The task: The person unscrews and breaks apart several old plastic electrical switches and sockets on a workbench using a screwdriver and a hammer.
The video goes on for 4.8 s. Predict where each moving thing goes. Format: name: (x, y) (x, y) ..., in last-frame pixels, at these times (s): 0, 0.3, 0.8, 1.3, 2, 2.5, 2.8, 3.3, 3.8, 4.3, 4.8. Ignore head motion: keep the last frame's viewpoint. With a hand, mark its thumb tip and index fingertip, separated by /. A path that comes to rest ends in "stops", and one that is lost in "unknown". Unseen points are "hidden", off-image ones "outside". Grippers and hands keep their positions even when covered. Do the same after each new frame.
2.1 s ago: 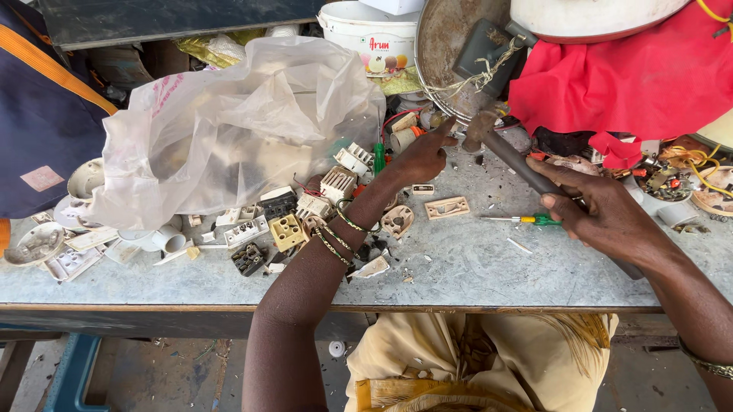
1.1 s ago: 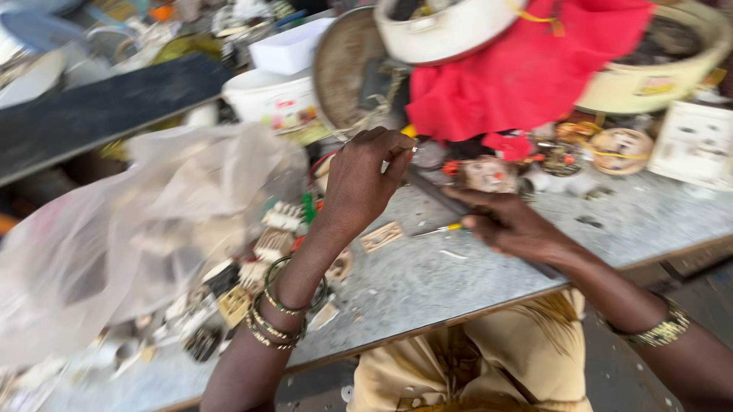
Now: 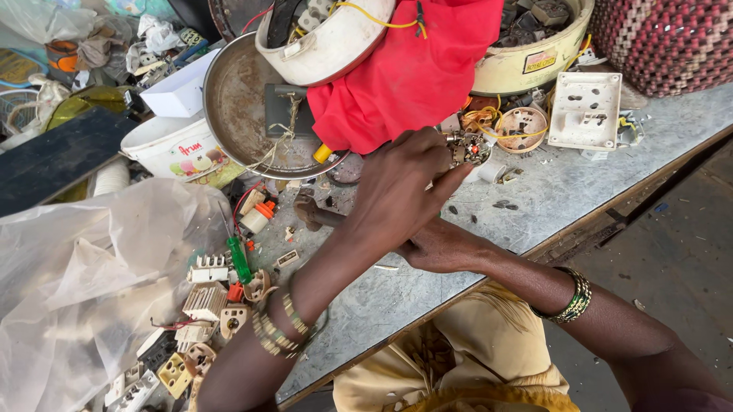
claw hammer with dark handle: (344, 222) (369, 249) (372, 264) stops
left hand: (459, 174)/(439, 171) (303, 214)/(297, 191) (269, 221)/(266, 211) (264, 230)/(261, 220) (275, 239)/(274, 228) (270, 232)/(268, 218) (275, 231)/(273, 219) (273, 233)/(271, 218) (274, 233)/(271, 221) stops
right hand: (394, 245)/(381, 231) (400, 271)/(355, 237) (462, 207)/(459, 202) (468, 207)/(472, 199) (564, 311)/(559, 300) (548, 209)/(533, 193) (511, 218)/(497, 204) (533, 255)/(520, 242) (521, 295)/(507, 282) (532, 293)/(519, 277) (537, 272)/(525, 256)

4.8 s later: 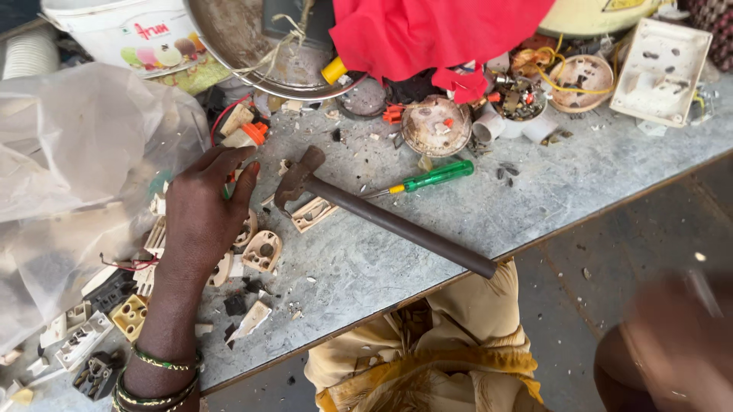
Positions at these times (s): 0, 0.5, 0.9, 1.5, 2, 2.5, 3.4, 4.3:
claw hammer with dark handle: (384, 217) (384, 217) (384, 217) (384, 217) (384, 217) (389, 204) (656, 214) (358, 119)
left hand: (257, 167)/(252, 151) (250, 167)/(245, 151) (244, 175)/(241, 157) (261, 157)/(257, 144) (232, 180)/(227, 166) (277, 154)/(274, 140) (321, 149)/(317, 139) (267, 168)/(262, 165)
right hand: (591, 249)/(584, 230) (542, 198)/(514, 178) (527, 197)/(518, 187) (552, 168)/(546, 161) (441, 222)/(421, 185) (406, 230)/(393, 188) (636, 250)/(669, 197) (369, 145)/(352, 110)

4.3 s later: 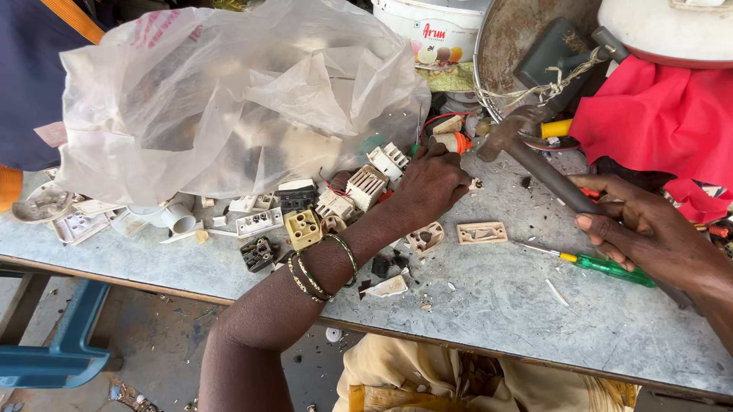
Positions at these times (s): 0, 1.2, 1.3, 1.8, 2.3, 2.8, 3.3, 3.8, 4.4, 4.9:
claw hammer with dark handle: (575, 200) (572, 223) (580, 215) (600, 222) (589, 225) (592, 226) (587, 235) (583, 236) (602, 229) (587, 221)
small white plastic switch fragment: (474, 183) (474, 182) (474, 182) (484, 188) (489, 190) (490, 189) (492, 190) (488, 191) (487, 183) (483, 183)
left hand: (466, 194)/(462, 189) (484, 218)/(475, 178) (483, 219)/(478, 178) (476, 187)/(472, 186) (481, 192)/(474, 188) (481, 194)/(470, 192) (482, 194)/(473, 193) (480, 194)/(473, 195) (475, 193)/(473, 193) (460, 184)/(484, 136)
right hand: (580, 228)/(572, 189) (574, 251)/(568, 208) (583, 246)/(578, 200) (599, 250)/(598, 200) (591, 261)/(588, 213) (595, 265)/(594, 216) (595, 262)/(592, 214) (591, 265)/(581, 217) (606, 262)/(602, 210) (586, 251)/(581, 201)

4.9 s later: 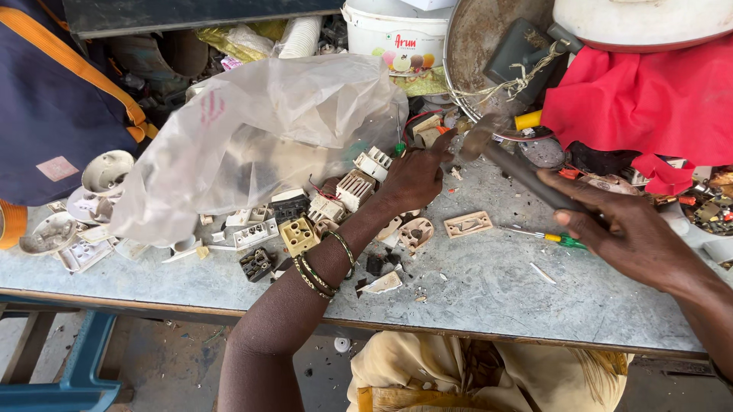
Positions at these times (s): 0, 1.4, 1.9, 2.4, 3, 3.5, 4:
claw hammer with dark handle: (554, 197) (632, 215) outside outside outside outside outside
left hand: (435, 175)/(451, 128) (442, 142)/(445, 142) (564, 183)/(552, 170) outside outside (732, 222)/(727, 222) (683, 267)/(681, 269)
right hand: (556, 225)/(546, 179) (632, 241)/(632, 192) outside outside outside outside outside

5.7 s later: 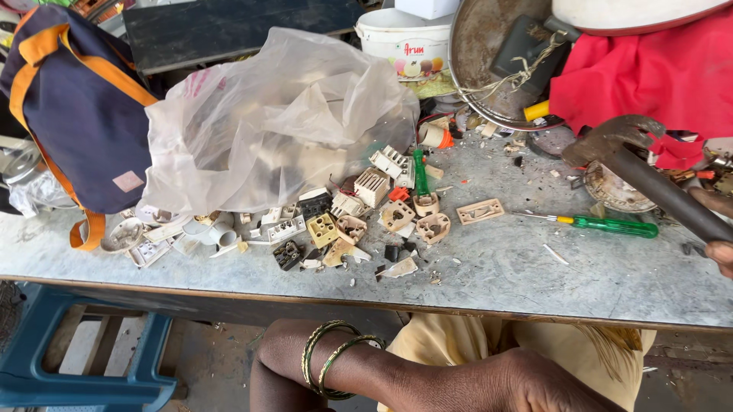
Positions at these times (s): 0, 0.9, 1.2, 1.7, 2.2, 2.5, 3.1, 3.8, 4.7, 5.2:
claw hammer with dark handle: (676, 200) (685, 192) (603, 189) (586, 190) (595, 190) (597, 192) (610, 188) (586, 198) (622, 183) (626, 184)
small white plastic piece with metal contact: hidden (518, 160) (507, 162) (507, 162) (503, 162) (504, 160) (498, 151) stops
left hand: outside/(570, 407) (508, 169)/(503, 162) (493, 182)/(497, 150) (502, 182)/(505, 165) (500, 176)/(500, 164) (500, 172)/(498, 168) (485, 158)/(486, 152) (488, 181)/(491, 161) (503, 164)/(507, 141) (490, 170)/(491, 157)
right hand: (668, 265)/(668, 246) (681, 216)/(683, 171) (602, 210)/(600, 170) (587, 212)/(584, 176) (596, 214)/(590, 175) (595, 213)/(593, 176) (610, 213)/(606, 170) (586, 218)/(583, 179) (623, 207)/(617, 160) (625, 208)/(620, 160)

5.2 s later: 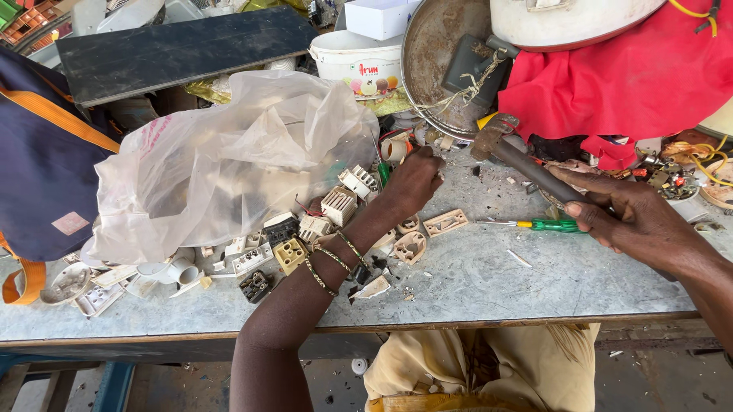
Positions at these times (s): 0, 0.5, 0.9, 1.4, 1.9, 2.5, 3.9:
claw hammer with dark handle: (561, 190) (547, 189) (551, 189) (547, 192) (526, 219) (537, 200) (612, 189)
small white plastic piece with metal contact: (441, 175) (440, 177) (442, 180) (445, 184) (428, 187) (437, 181) hidden
left hand: (440, 183)/(439, 171) (439, 181)/(437, 172) (445, 186)/(438, 182) (442, 188)/(427, 185) (423, 184)/(426, 185) (441, 186)/(443, 173) (436, 148)/(434, 149)
right hand: (563, 213)/(553, 168) (548, 212)/(540, 170) (555, 212)/(547, 172) (552, 216)/(543, 177) (537, 239)/(524, 200) (543, 223)/(533, 184) (621, 216)/(616, 172)

